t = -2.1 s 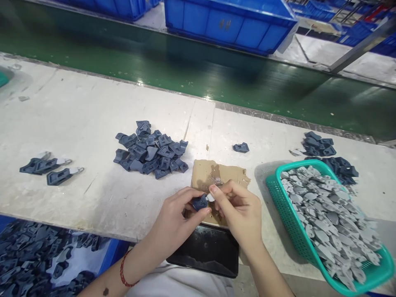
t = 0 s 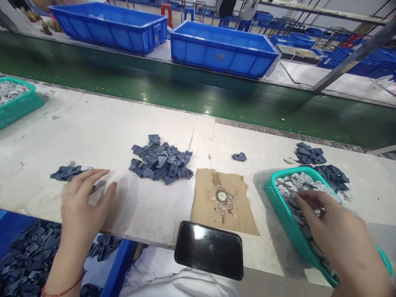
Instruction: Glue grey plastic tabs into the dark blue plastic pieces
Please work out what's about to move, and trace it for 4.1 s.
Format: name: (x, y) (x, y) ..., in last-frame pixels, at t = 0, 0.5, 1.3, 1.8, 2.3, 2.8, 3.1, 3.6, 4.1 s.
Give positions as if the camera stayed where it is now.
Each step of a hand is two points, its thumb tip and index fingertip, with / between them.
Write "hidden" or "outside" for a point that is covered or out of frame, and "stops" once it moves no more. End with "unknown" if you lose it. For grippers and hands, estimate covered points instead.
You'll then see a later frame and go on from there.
dark blue plastic piece: (117, 192) (85, 186) stops
dark blue plastic piece: (136, 165) (131, 169) (196, 198) (199, 196) (204, 200) (203, 201) (205, 201) (207, 204) (204, 206)
grey plastic tab: hidden (250, 194) (233, 187) (231, 189) (228, 193) (232, 193) (230, 197) (221, 199) (216, 201)
left hand: (111, 184)/(112, 170) (131, 171)/(134, 165) (201, 203)/(200, 194) (205, 202)/(205, 194) (207, 205)/(203, 197) (207, 206)/(204, 198) (211, 208)/(208, 197) (212, 210)/(212, 200) (212, 210)/(212, 204)
right hand: (293, 199)/(294, 201) (251, 192)/(243, 190) (233, 191)/(230, 187) (234, 194)/(229, 190) (230, 198)/(226, 196) (233, 196)/(232, 196) (231, 198)/(234, 202) (222, 199)/(225, 203) (218, 201)/(221, 209)

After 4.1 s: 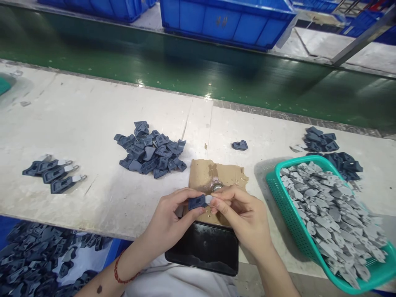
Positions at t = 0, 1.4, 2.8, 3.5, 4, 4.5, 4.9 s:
dark blue plastic piece: (197, 203) (197, 223) (73, 177) stops
grey plastic tab: (209, 200) (214, 225) (85, 169) stops
dark blue plastic piece: hidden (122, 163) (120, 169) (184, 197) (195, 197) stops
grey plastic tab: hidden hidden (244, 196) (229, 192) (220, 192) (218, 195) (210, 196)
left hand: (205, 207)/(206, 200) (201, 224)/(206, 223) (125, 172)/(127, 169) (190, 203)/(190, 191) (200, 203)/(204, 194) (203, 204)/(207, 198) (203, 204)/(206, 199)
right hand: (212, 199)/(215, 208) (219, 229)/(205, 229) (241, 200)/(241, 194) (229, 196)/(226, 193) (223, 197)/(216, 193) (220, 195)/(221, 192) (213, 197)/(213, 195)

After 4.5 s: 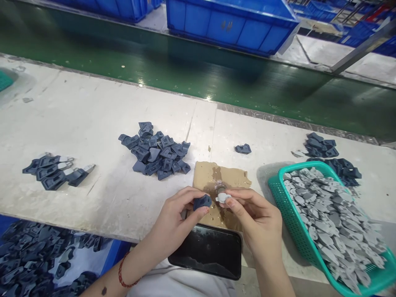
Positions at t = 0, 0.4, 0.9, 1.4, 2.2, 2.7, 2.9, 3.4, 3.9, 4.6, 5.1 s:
dark blue plastic piece: (202, 202) (202, 203) (199, 205) (201, 209) (107, 206) (83, 181) stops
grey plastic tab: (223, 198) (215, 199) (210, 200) (212, 207) (115, 203) (97, 177) hidden hidden hidden (99, 176) (99, 176)
dark blue plastic piece: hidden hidden hidden hidden (125, 140) (125, 140) (125, 140) (119, 142) (110, 155) (200, 200) (202, 202)
grey plastic tab: hidden hidden hidden hidden hidden hidden hidden (254, 203) (243, 195) (223, 191) (224, 191)
left hand: (208, 207)/(211, 201) (208, 207)/(210, 201) (206, 207)/(210, 203) (206, 212)/(210, 208) (130, 195)/(126, 208) (108, 175)/(101, 172) (111, 163)/(102, 151) (123, 145)/(127, 140) (118, 157)/(115, 148) (206, 204)/(206, 196) (207, 204)/(206, 197)
right hand: (226, 199)/(226, 196) (218, 201)/(218, 198) (214, 201)/(211, 204) (213, 207)/(213, 212) (306, 220)/(292, 213) (304, 218)/(296, 212) (314, 219)/(302, 204) (258, 205)/(251, 198) (246, 190)/(242, 193) (225, 190)/(225, 199) (226, 190)/(226, 201)

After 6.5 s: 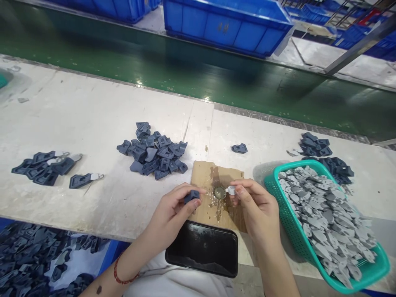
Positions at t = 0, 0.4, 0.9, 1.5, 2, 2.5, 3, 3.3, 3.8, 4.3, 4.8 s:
dark blue plastic piece: (191, 196) (195, 197) (196, 196) (195, 198) (197, 201) (137, 193) (71, 176) stops
grey plastic tab: (231, 191) (209, 195) (202, 194) (204, 196) (205, 201) (146, 188) (80, 168) stops
dark blue plastic piece: hidden hidden hidden hidden hidden (122, 148) (122, 148) (122, 148) (120, 166) (193, 193) (199, 196)
grey plastic tab: hidden hidden hidden hidden hidden hidden hidden (304, 189) (240, 191) (232, 187) (233, 182)
left hand: (201, 197)/(208, 196) (200, 199)/(212, 195) (201, 198)/(213, 190) (203, 199)/(212, 196) (203, 203)/(202, 217) (140, 199)/(147, 188) (79, 176)/(78, 159) (125, 157)/(122, 140) (124, 171)/(123, 158) (198, 199)/(202, 192) (202, 200)/(207, 194)
right hand: (235, 185)/(230, 186) (211, 190)/(205, 194) (205, 191)/(198, 193) (208, 191)/(197, 194) (206, 194)/(208, 209) (288, 184)/(282, 182) (282, 195)/(280, 195) (310, 189)/(306, 181) (244, 188)/(237, 189) (232, 180)/(228, 186) (229, 184)/(231, 182)

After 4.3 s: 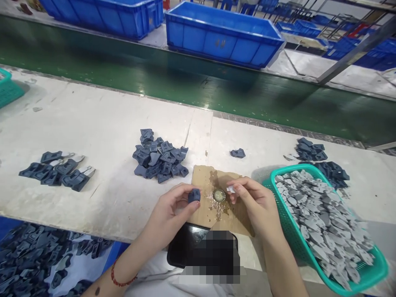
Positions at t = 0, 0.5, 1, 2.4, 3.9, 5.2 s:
dark blue plastic piece: (194, 196) (200, 198) (199, 199) (204, 203) (189, 215) hidden
grey plastic tab: (231, 190) (232, 184) (238, 182) (223, 196) (196, 220) hidden
left hand: (199, 201)/(202, 194) (203, 202)/(208, 196) (204, 204)/(208, 199) (208, 207)/(215, 201) (207, 228)/(199, 224) (127, 166)/(126, 150)
right hand: (231, 183)/(227, 189) (228, 187)/(230, 185) (237, 182)/(231, 183) (227, 193)/(230, 199) (257, 199)/(248, 200) (266, 194)/(269, 189)

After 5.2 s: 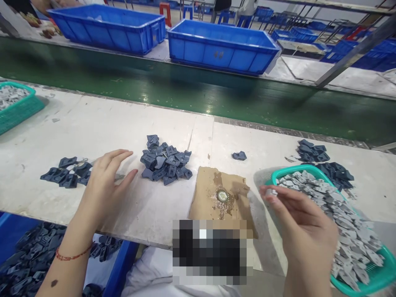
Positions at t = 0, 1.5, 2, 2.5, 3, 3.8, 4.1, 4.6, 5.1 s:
dark blue plastic piece: hidden (202, 206) (203, 206) (204, 204) (204, 204) (203, 205) (200, 204) (199, 208) (117, 180)
grey plastic tab: (271, 192) (221, 194) (233, 194) (232, 195) (219, 200) (213, 200) (211, 202) (214, 207) (128, 177)
left hand: (136, 169)/(134, 154) (207, 208)/(211, 206) (207, 209)/(211, 200) (205, 209)/(202, 205) (205, 208)/(215, 197) (205, 207)/(213, 196) (208, 207)/(210, 202) (204, 212)/(207, 202) (122, 181)/(126, 174)
right hand: (267, 193)/(270, 189) (223, 193)/(224, 201) (234, 188)/(235, 198) (232, 193)/(232, 194) (220, 195)/(220, 204) (213, 196)/(213, 206) (212, 200)/(209, 206) (225, 204)/(218, 207) (289, 189)/(281, 181)

